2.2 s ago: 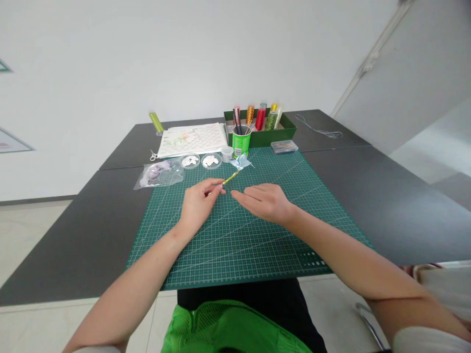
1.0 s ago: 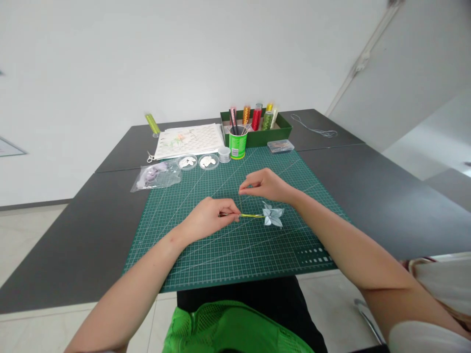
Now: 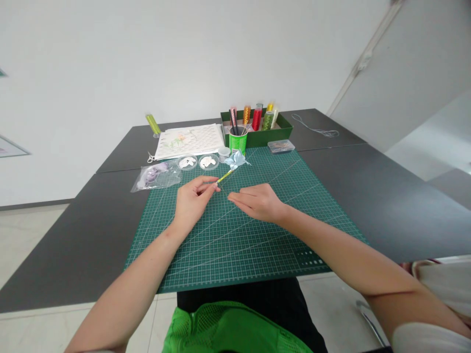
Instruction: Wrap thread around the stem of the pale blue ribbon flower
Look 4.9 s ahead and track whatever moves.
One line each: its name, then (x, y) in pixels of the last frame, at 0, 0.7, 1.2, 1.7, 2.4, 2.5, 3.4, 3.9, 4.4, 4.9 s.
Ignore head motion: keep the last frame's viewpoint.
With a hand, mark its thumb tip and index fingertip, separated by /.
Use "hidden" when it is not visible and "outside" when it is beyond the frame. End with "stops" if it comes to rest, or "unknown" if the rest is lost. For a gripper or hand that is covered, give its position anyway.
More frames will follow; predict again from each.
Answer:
pale blue ribbon flower with green stem: (235, 162) (240, 204) (262, 212) (266, 217) (249, 175) (244, 168) (239, 164) (246, 176) (250, 210) (269, 219)
left hand: (217, 184)/(218, 181) (226, 206)/(229, 211) (228, 213)/(233, 219) (232, 216)/(235, 221) (224, 192)/(228, 188) (222, 189)/(225, 186) (220, 188)/(223, 185) (222, 194)/(223, 196) (228, 211)/(230, 214) (233, 217)/(236, 222)
right hand: (233, 199)/(230, 201) (240, 192)/(241, 198) (238, 192)/(239, 196) (238, 194)/(237, 195) (232, 197)/(234, 202) (232, 198)/(233, 203) (230, 195)/(223, 192) (235, 193)/(234, 198) (237, 193)/(242, 201) (238, 198)/(239, 200)

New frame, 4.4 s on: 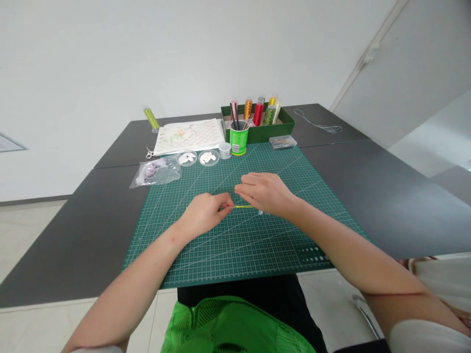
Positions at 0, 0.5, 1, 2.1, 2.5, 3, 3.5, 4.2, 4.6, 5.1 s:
pale blue ribbon flower with green stem: (250, 207) (270, 216) (250, 168) (244, 177) (238, 198) (261, 209) (267, 214) (249, 166) (240, 159) (244, 162)
left hand: (229, 208)/(230, 211) (234, 214)/(237, 219) (225, 189)/(225, 190) (223, 195)/(227, 195) (227, 202)/(231, 203) (231, 209)/(234, 212) (235, 213)/(236, 217) (223, 188)/(226, 184) (224, 184)/(225, 182) (227, 188)/(228, 185)
right hand: (238, 190)/(242, 197) (239, 194)/(239, 196) (232, 192)/(234, 195) (236, 191)/(240, 195) (238, 188)/(243, 194) (238, 190)/(242, 193) (239, 193)/(240, 195) (235, 188)/(235, 190) (243, 179)/(231, 169) (234, 184)/(226, 182)

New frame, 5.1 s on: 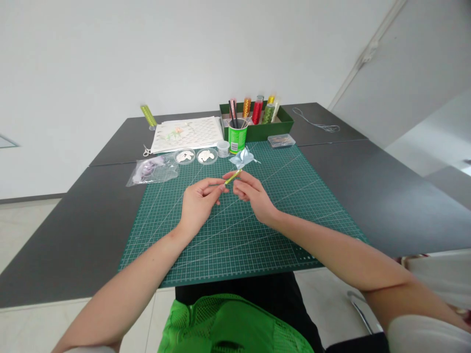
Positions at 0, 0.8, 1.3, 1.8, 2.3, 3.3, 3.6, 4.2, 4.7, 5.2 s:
pale blue ribbon flower with green stem: (242, 161) (254, 168) (252, 164) (244, 154) (238, 152) (235, 147) (237, 148) (236, 153) (236, 154) (235, 193)
left hand: (225, 186)/(226, 184) (230, 188)/(227, 184) (231, 187)/(226, 185) (230, 184)/(234, 193) (232, 185)/(232, 192) (221, 181)/(221, 172) (222, 182)/(223, 174) (218, 180)/(221, 176) (219, 182)/(222, 178) (228, 197)/(230, 194)
right hand: (233, 183)/(224, 181) (230, 183)/(231, 185) (229, 183)/(229, 183) (231, 181)/(230, 180) (231, 180)/(229, 182) (234, 184)/(227, 186) (233, 185)/(227, 189) (233, 190)/(229, 195) (232, 192)/(233, 195) (237, 185)/(241, 191)

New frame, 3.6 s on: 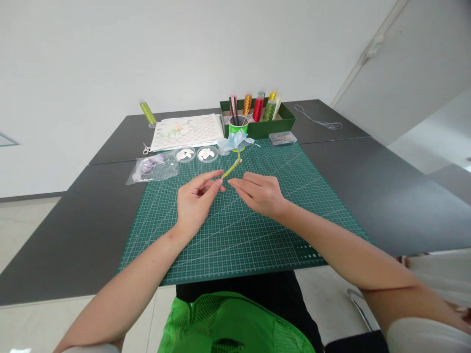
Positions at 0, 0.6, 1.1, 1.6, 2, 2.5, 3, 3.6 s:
pale blue ribbon flower with green stem: (237, 145) (236, 150) (236, 152) (236, 191) (256, 200) (275, 210) (253, 159) (238, 151)
left hand: (222, 180)/(224, 172) (218, 179)/(221, 174) (220, 180)/(223, 176) (228, 195)/(231, 193) (233, 201)/(235, 200) (238, 210)/(238, 206) (223, 185)/(229, 180) (218, 180)/(222, 175)
right hand: (234, 183)/(227, 187) (233, 188)/(229, 193) (233, 190)/(233, 194) (238, 183)/(241, 189) (239, 184)/(242, 190) (242, 197)/(243, 200) (238, 197)/(238, 198) (228, 188)/(217, 168)

